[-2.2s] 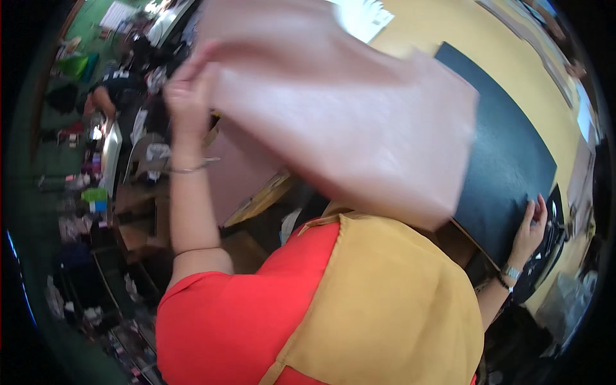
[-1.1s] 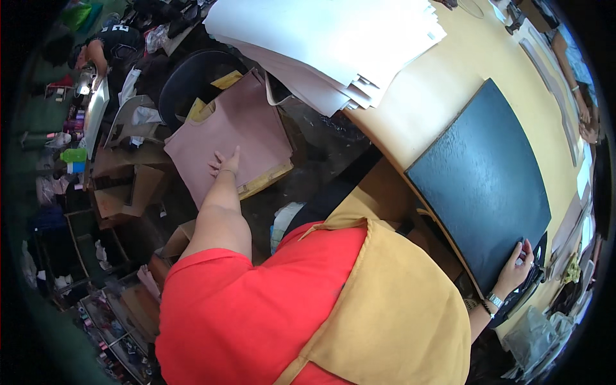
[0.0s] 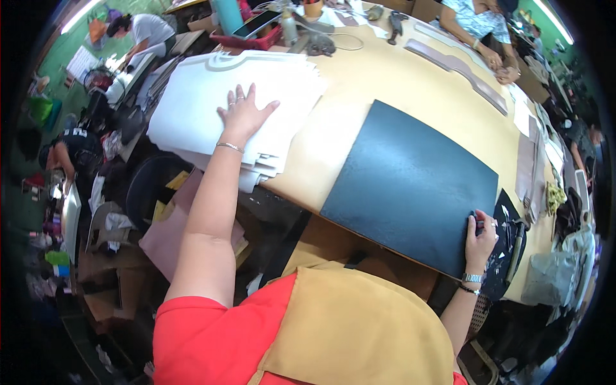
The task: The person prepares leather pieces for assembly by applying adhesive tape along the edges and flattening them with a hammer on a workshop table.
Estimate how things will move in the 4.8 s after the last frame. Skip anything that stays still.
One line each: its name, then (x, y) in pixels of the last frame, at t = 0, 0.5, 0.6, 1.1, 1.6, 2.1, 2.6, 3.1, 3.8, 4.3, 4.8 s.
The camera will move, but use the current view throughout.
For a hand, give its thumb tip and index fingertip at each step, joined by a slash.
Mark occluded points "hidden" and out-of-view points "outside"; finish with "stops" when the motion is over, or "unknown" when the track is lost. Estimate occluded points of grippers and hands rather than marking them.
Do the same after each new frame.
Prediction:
white leather panel with taped edge: (231, 104) (273, 69) (350, 91) (389, 160) (397, 170) (396, 170) (395, 171) (395, 172) (405, 180) (413, 207) (406, 221)
black thread snips: hidden (514, 237) (514, 237) (510, 230) (475, 224) (462, 209) (460, 207) (460, 205) (485, 201) (515, 206) (444, 180)
left hand: (273, 103)/(253, 85) (274, 59)/(275, 61) (344, 117)/(352, 102) (384, 252)/(417, 226) (416, 252)/(444, 234) (416, 255)/(444, 238) unknown
right hand: (473, 218)/(478, 212) (469, 214)/(473, 211) (491, 218)/(494, 213) (507, 231)/(511, 225) (475, 205)/(462, 213) (459, 194)/(454, 211) (457, 195)/(451, 210) (455, 188)/(449, 206) (470, 197)/(478, 196) (509, 195)/(511, 197) (434, 176)/(422, 178)

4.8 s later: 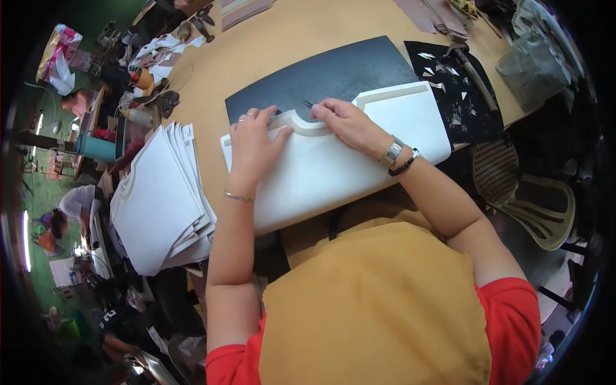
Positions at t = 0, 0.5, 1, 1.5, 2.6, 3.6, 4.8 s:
white leather panel with taped edge: (332, 164) (334, 166) (336, 167) (336, 167) (338, 168) (290, 146) (278, 146)
black thread snips: (312, 106) (307, 116) (308, 122) (309, 123) (324, 101) (446, 60) (350, 120)
left hand: (284, 125)/(273, 110) (283, 123)/(287, 127) (290, 126)/(295, 129) (293, 127)/(297, 131) (287, 145)/(289, 148) (274, 184)/(286, 147) (350, 210)/(359, 172)
right hand: (312, 107)/(311, 117) (311, 117)/(319, 134) (306, 120)/(320, 139) (308, 123)/(322, 142) (316, 116)/(319, 103) (441, 61)/(443, 65) (336, 118)/(359, 130)

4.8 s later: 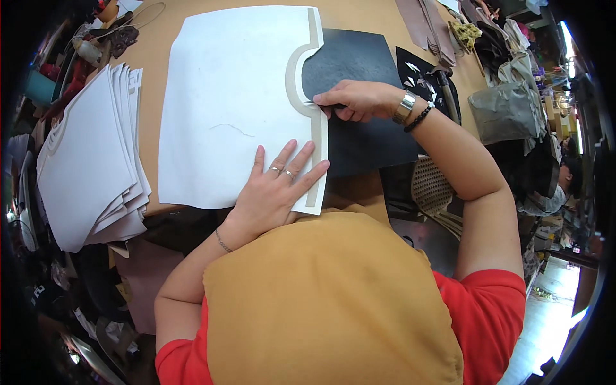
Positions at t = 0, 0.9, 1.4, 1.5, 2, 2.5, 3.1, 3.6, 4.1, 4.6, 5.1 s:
white leather panel with taped edge: (241, 114) (239, 114) (238, 114) (237, 115) (237, 116) (233, 116) (226, 115) (223, 119) stops
black thread snips: (325, 104) (327, 102) (326, 101) (325, 99) (324, 98) (334, 90) (334, 85) (323, 82) stops
left hand: (307, 199)/(324, 160) (316, 205)/(324, 161) (315, 205)/(324, 160) (314, 204)/(324, 160) (309, 199)/(325, 159) (293, 205)/(311, 163) (292, 90)/(285, 91) stops
right hand: (312, 98)/(331, 117) (317, 96)/(333, 114) (312, 95)/(328, 111) (317, 92)/(332, 109) (315, 91)/(330, 108) (324, 84)/(334, 102) (323, 77)/(332, 97) (317, 73)/(323, 92) (314, 74)/(322, 93) stops

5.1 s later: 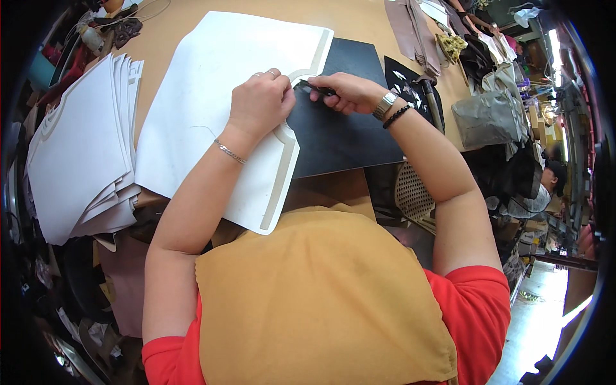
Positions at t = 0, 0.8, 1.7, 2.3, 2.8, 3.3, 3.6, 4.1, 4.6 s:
white leather panel with taped edge: (219, 116) (220, 116) (226, 128) (289, 100) (305, 131) (308, 121) (309, 122) (309, 122) (301, 122)
black thread snips: (317, 89) (313, 91) (361, 91) (397, 81) hidden hidden hidden hidden hidden
claw hammer: (433, 101) (433, 101) (433, 101) (433, 101) (433, 101) (433, 101) (433, 101) (426, 75) (403, 56)
left hand: (288, 88)/(283, 92) (290, 88)/(284, 93) (276, 100)/(278, 86) (280, 106)/(246, 61) (299, 109)/(281, 84) (332, 72)/(323, 64) (334, 73)/(330, 67) (324, 72)/(329, 68) (311, 77)/(314, 72)
right hand: (309, 79)/(315, 99) (305, 79)/(312, 99) (349, 76)/(350, 93) (383, 80)/(389, 69) (351, 68)/(344, 53) (351, 68)/(341, 57) (353, 70)/(347, 65) (405, 77)/(409, 68) (397, 75)/(395, 71)

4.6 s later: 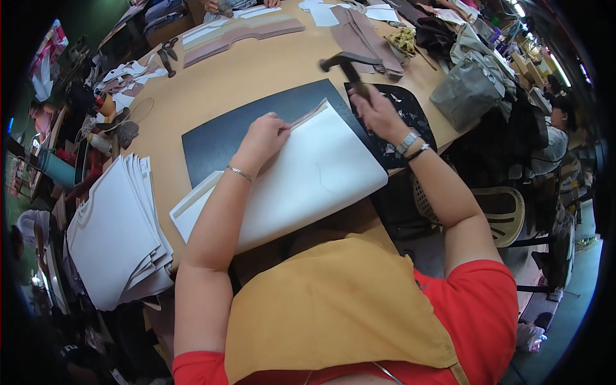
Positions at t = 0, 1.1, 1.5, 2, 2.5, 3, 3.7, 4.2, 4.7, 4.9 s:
white leather panel with taped edge: (291, 173) (286, 190) (284, 190) (285, 193) (288, 189) (288, 190) (284, 191) (283, 192) stops
claw hammer: (354, 79) (307, 119) (304, 122) (318, 126) (318, 126) (307, 127) (303, 132) (306, 135) (302, 137) (302, 140)
left hand: (285, 132)/(286, 126) (278, 164)/(261, 149) (279, 165)/(263, 159) (278, 154)/(265, 156) (279, 155)/(273, 147) (280, 153)/(275, 152) (278, 159)/(274, 156) (271, 165)/(267, 161) stops
right hand: (355, 99)/(355, 95) (313, 133)/(324, 130) (315, 135)/(327, 131) (325, 141)/(337, 139) (324, 142)/(337, 140) (314, 143)/(326, 137) (309, 147)/(319, 139) (315, 152)/(326, 146) stops

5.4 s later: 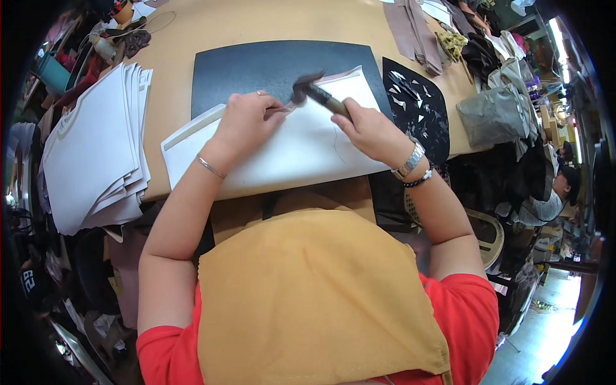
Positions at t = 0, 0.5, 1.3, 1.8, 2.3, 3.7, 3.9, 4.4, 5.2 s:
white leather panel with taped edge: (284, 144) (283, 145) (278, 149) (271, 152) (276, 143) (311, 113) (311, 112) (309, 104) (304, 114)
claw hammer: (324, 98) (322, 93) (307, 109) (298, 107) (317, 82) (324, 93) (323, 93) (298, 103) (304, 99)
left hand: (278, 114)/(277, 105) (270, 121)/(270, 116) (258, 126)/(257, 122) (246, 129)/(242, 128) (249, 110)/(243, 109) (265, 119)/(259, 114) (265, 120)/(260, 117) (265, 119)/(262, 118) (264, 127)/(259, 125)
right hand: (336, 115)/(348, 112) (329, 116)/(342, 114) (319, 123)/(333, 118) (308, 129)/(322, 123) (326, 103)/(339, 99) (329, 111)/(342, 111) (329, 111)/(342, 112) (310, 114)/(325, 107) (312, 119)/(326, 112)

